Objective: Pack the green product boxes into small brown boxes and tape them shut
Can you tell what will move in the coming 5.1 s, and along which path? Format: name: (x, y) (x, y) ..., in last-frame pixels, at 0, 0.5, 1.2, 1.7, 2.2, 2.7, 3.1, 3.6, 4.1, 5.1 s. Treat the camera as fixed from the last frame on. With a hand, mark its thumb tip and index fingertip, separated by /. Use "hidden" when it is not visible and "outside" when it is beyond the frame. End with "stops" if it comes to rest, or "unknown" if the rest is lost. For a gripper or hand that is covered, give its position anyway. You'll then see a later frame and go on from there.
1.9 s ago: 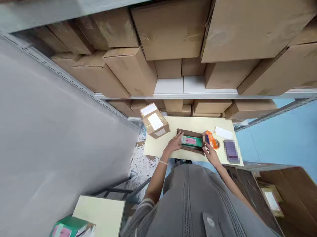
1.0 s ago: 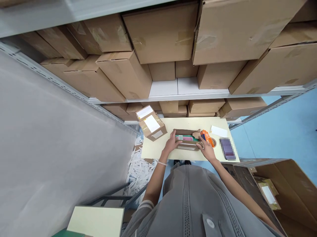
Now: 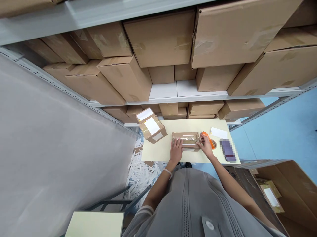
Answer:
orange and blue tape dispenser: (209, 140) (207, 141) (210, 139) (195, 142) (195, 145) (197, 143) (194, 143) (193, 144) (193, 145) (195, 143)
left hand: (183, 149)/(183, 140) (182, 151)/(183, 142) (182, 152)/(183, 142) (183, 150)/(184, 143) (186, 142)/(187, 143) (177, 141)/(175, 141) (171, 139)/(170, 142) (173, 140)/(171, 142) (173, 142)/(172, 141) (185, 153)/(184, 135)
right hand: (198, 142)/(201, 135) (205, 148)/(207, 144) (214, 133)/(213, 136) (197, 136)/(203, 143) (197, 138)/(204, 144) (200, 137)/(206, 144) (197, 137)/(204, 144) (196, 137)/(202, 146) (197, 137)/(202, 146) (196, 136)/(200, 143)

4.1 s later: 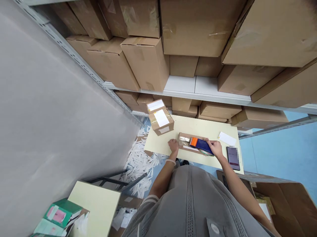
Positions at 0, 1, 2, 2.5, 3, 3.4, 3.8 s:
orange and blue tape dispenser: (201, 145) (203, 143) (219, 142) (220, 146) (219, 147) (219, 147) (214, 150)
left hand: (179, 138)/(178, 137) (189, 151)/(192, 133) (189, 150)/(192, 132) (189, 150)/(192, 132) (188, 150)/(191, 132) (189, 151)/(191, 132) (191, 150)/(191, 132)
right hand: (206, 138)/(209, 148) (205, 137)/(207, 145) (219, 136)/(224, 142) (220, 139)/(224, 143) unknown

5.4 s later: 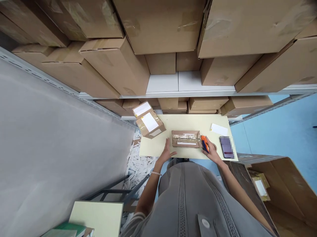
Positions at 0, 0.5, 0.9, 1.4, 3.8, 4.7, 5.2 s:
small brown cardboard box: (186, 139) (186, 136) (183, 139) (183, 139) (189, 132) (182, 134) (184, 125)
left hand: (176, 151)/(168, 137) (175, 135)/(174, 129) (171, 130)/(172, 130) (163, 139)/(165, 140) (180, 131)/(179, 129) unknown
right hand: (202, 148)/(206, 137) (197, 136)/(197, 130) (192, 131)/(192, 132) (200, 137)/(198, 135) unknown

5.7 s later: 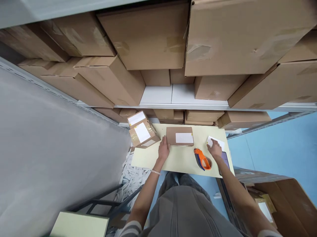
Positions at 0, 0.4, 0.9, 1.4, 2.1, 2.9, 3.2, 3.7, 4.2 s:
white adhesive label: hidden (213, 140) (214, 142) (201, 143) (193, 141) (172, 142) (169, 143) (182, 145) (178, 147)
left hand: (169, 144)/(166, 135) (192, 153)/(194, 144) (208, 139)/(207, 140) (207, 140)/(206, 139) (196, 137)/(197, 136) (168, 132)/(172, 127) (166, 133)/(168, 125) (178, 149)/(186, 143) (174, 152)/(182, 146)
right hand: (208, 145)/(210, 140) (215, 148)/(212, 141) (221, 142)/(219, 142) (206, 147)/(201, 144) unknown

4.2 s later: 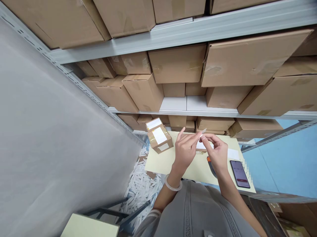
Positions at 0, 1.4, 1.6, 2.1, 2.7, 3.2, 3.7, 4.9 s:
white adhesive label: (201, 134) (197, 138) (188, 136) (112, 169) outside (101, 164) (199, 142) (194, 142)
white label backing paper: hidden hidden (193, 150) (169, 137) (108, 175) hidden hidden hidden
left hand: (198, 139)/(205, 133) (193, 136)/(195, 140) (178, 131)/(180, 136) (95, 183)/(106, 183) outside (100, 175)/(107, 170) (201, 155)/(202, 146) (186, 140)/(186, 137)
right hand: (202, 138)/(200, 137) (200, 141)/(198, 143) (199, 141)/(198, 143) (171, 134)/(172, 134) (116, 166)/(113, 165) (119, 159)/(117, 157) (203, 142)/(202, 143) (201, 139)/(202, 141)

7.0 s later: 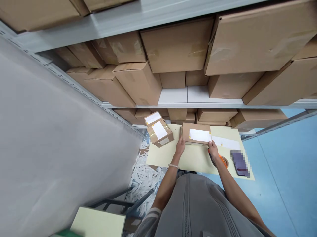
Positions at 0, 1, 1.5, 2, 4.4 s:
small brown cardboard box: (196, 134) (157, 121) stops
white adhesive label: (200, 135) (155, 122) (155, 122) (153, 124) hidden
left hand: (184, 138)/(183, 134) (139, 135)/(140, 130) (137, 136)/(134, 133) (126, 172)/(119, 164) outside

